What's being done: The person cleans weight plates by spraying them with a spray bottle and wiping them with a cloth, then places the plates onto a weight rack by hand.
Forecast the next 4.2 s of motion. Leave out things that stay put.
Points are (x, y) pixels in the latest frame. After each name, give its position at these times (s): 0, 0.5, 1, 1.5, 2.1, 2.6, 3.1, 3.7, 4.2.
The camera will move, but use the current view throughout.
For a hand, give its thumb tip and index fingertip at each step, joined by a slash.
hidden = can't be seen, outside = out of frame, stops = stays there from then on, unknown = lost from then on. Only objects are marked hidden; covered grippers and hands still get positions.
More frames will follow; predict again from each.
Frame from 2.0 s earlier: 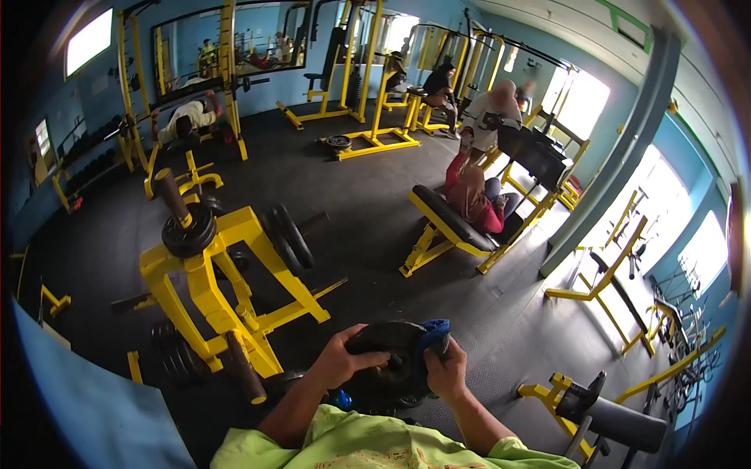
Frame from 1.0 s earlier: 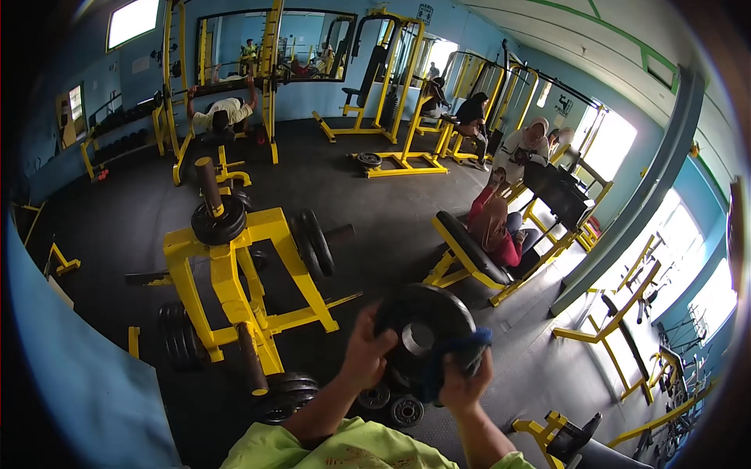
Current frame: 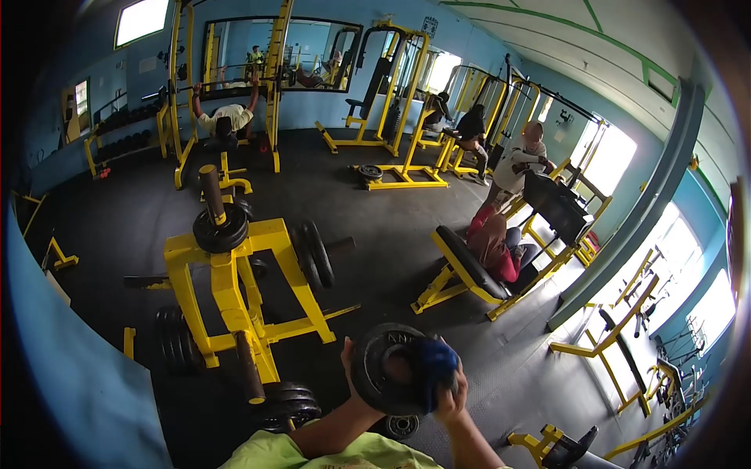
small black weight plate: (394, 368) (392, 376) (385, 391) (374, 368) (353, 358) (348, 377) (355, 425) (241, 280) (209, 169)
blue and grey cloth: (433, 366) (409, 335) (371, 343) (366, 381) (351, 381) (401, 380) (376, 453) (277, 323) (228, 211)
left hand: (339, 338)/(385, 331) (353, 337)/(399, 337) (353, 355)/(383, 347) (338, 348)/(367, 342) (310, 337)/(351, 333) (301, 349)/(344, 344) (331, 402)/(353, 401) (212, 267)/(214, 254) (187, 151)/(196, 151)
right hand: (425, 383)/(427, 367) (405, 348)/(403, 337) (369, 358)/(369, 344) (366, 402)/(354, 380) (353, 413)/(341, 385) (407, 378)/(407, 367) (372, 424)/(363, 421) (272, 279)/(277, 258) (231, 160)/(236, 158)

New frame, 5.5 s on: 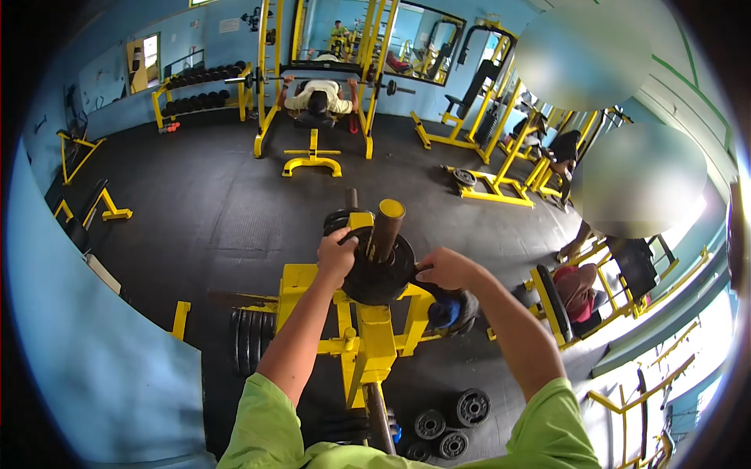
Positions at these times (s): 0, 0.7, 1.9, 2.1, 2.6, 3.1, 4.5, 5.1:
small black weight plate: (378, 265) (364, 251) stops
blue and grey cloth: (452, 311) (480, 421) outside outside (422, 463) (417, 455) outside (429, 462)
blue spray bottle: (395, 433) (395, 433) (395, 433) (395, 433) (395, 433) (404, 442) (401, 466) (403, 443)
left hand: (355, 240)/(349, 230) (468, 423)/(471, 401) (440, 460)/(434, 458) (394, 449)/(384, 438) (388, 443)/(383, 426) (406, 445)/(405, 439) (413, 467)/(412, 463) (412, 446)/(412, 434)
right hand: (419, 275)/(421, 271) (487, 417)/(485, 396) outside outside (421, 467)/(424, 464) (407, 459)/(412, 455) outside (416, 459)/(424, 451)

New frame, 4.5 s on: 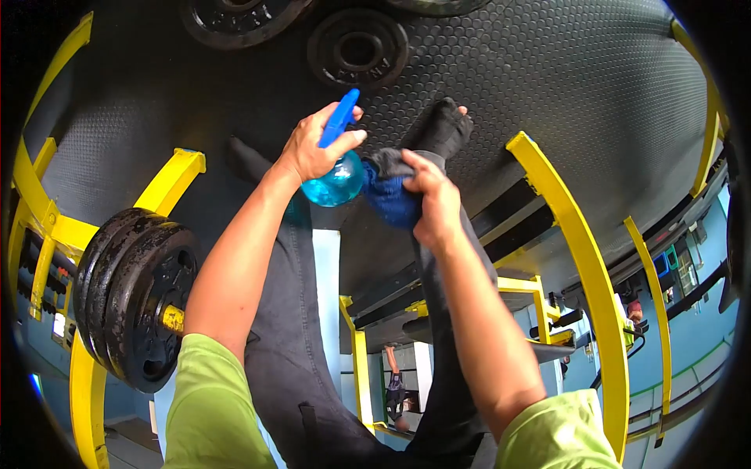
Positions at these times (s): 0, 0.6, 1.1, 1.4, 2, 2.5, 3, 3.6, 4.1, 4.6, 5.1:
small black weight plate: (358, 50) (358, 50) (350, 49) (330, 145) outside hidden hidden hidden hidden hidden hidden
blue and grey cloth: (393, 188) (413, 63) (407, 59) (360, 152) hidden hidden hidden hidden hidden hidden hidden
blue spray bottle: (334, 162) (265, 99) (235, 104) stops
left hand: (364, 141)/(359, 120) (283, 90)/(237, 70) (269, 169)/(198, 161) (237, 153)/(315, 137) outside unknown
right hand: (405, 181)/(396, 154) (360, 88)/(356, 45) (352, 86)/(330, 55) (315, 182)/(332, 128) unknown

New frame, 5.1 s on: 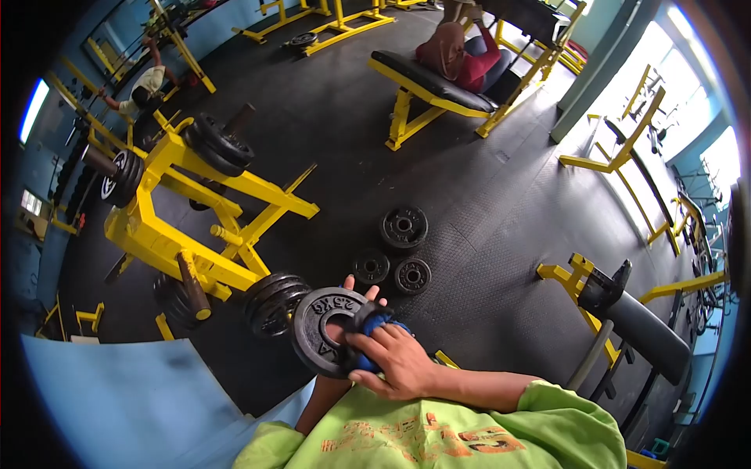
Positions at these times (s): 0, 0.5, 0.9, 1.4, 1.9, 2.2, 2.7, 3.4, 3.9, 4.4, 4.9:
small black weight plate: (336, 331) (344, 325) (331, 326) (330, 309) (354, 327) (337, 306) (319, 319) (336, 323) (307, 314) (165, 217) (81, 158)
blue and grey cloth: (378, 333) (379, 319) (341, 343) (345, 370) (318, 339) (327, 332) (326, 311) (343, 324) (367, 320) (178, 251) (105, 174)
left hand: (326, 299)/(350, 279) (310, 296)/(348, 275) (317, 294)/(357, 273) (299, 284)/(334, 260) (317, 307)/(359, 282) (287, 297)/(321, 270) (277, 290)/(320, 261) (297, 297)/(328, 277) (265, 295)/(295, 271) (144, 209)/(153, 198) (62, 175)/(64, 165)
right hand: (354, 374)/(351, 331) (361, 355)/(358, 314) (325, 321)/(311, 280) (372, 382)/(344, 351) (298, 294)/(306, 279) (367, 318)/(368, 309) (342, 358)/(317, 332) (373, 354)/(331, 306) (366, 332)/(366, 313) (167, 246)/(174, 194) (88, 145)/(90, 142)

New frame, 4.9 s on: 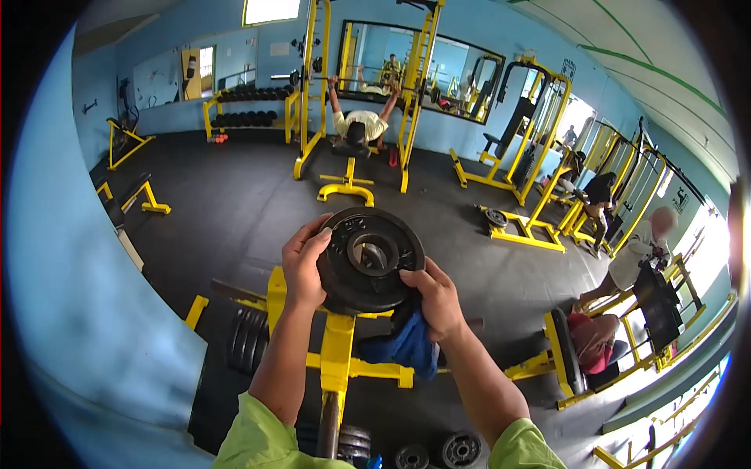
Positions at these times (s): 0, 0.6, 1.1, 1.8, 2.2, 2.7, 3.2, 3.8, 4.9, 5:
small black weight plate: (371, 257) (353, 225) (351, 261) (350, 272) (349, 265) (349, 265) (349, 265) (349, 265) hidden hidden
blue and grey cloth: (405, 346) (379, 303) (396, 318) (394, 326) (422, 391) outside outside outside outside outside
left hand: (326, 233)/(334, 216) (325, 206)/(326, 199) (325, 246)/(323, 246) (322, 250)/(317, 248) (381, 317)/(367, 290) outside outside outside outside/(415, 463) outside/(416, 462)
right hand: (406, 274)/(398, 256) (382, 234)/(375, 230) (375, 264)/(374, 266) (376, 276)/(379, 278) (434, 354)/(432, 357) outside outside outside outside outside

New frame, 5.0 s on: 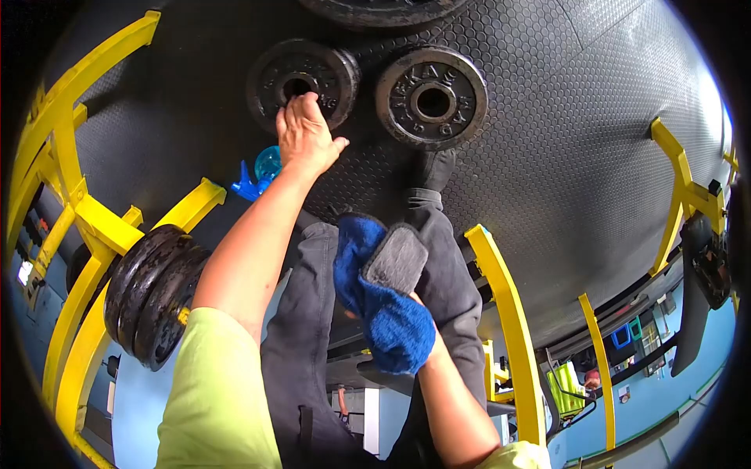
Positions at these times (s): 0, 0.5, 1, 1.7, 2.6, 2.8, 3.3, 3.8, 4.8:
small black weight plate: (299, 88) (298, 90) (298, 103) stops
blue and grey cloth: (384, 291) (392, 287) (382, 286) (413, 80) (412, 84) (412, 88) (411, 88) (392, 93) (298, 130)
blue spray bottle: (261, 172) (261, 172) (261, 172) (263, 166) (245, 190) (271, 205) (315, 204) (322, 204) (229, 185)
left hand: (339, 138)/(317, 90) (335, 129)/(317, 79) (338, 164)/(319, 124) (278, 173)/(238, 146) (250, 203)/(220, 169) (271, 202)/(244, 172) (304, 186)/(299, 179) (316, 189)/(312, 179) (239, 186)/(222, 219)
right hand: (382, 302)/(369, 278) (398, 303)/(381, 274) (384, 293)/(372, 270) (407, 87)/(440, 54) (398, 92)/(430, 57) (397, 92)/(429, 59) (391, 103)/(430, 63) (385, 102)/(400, 78) (320, 159)/(292, 143)

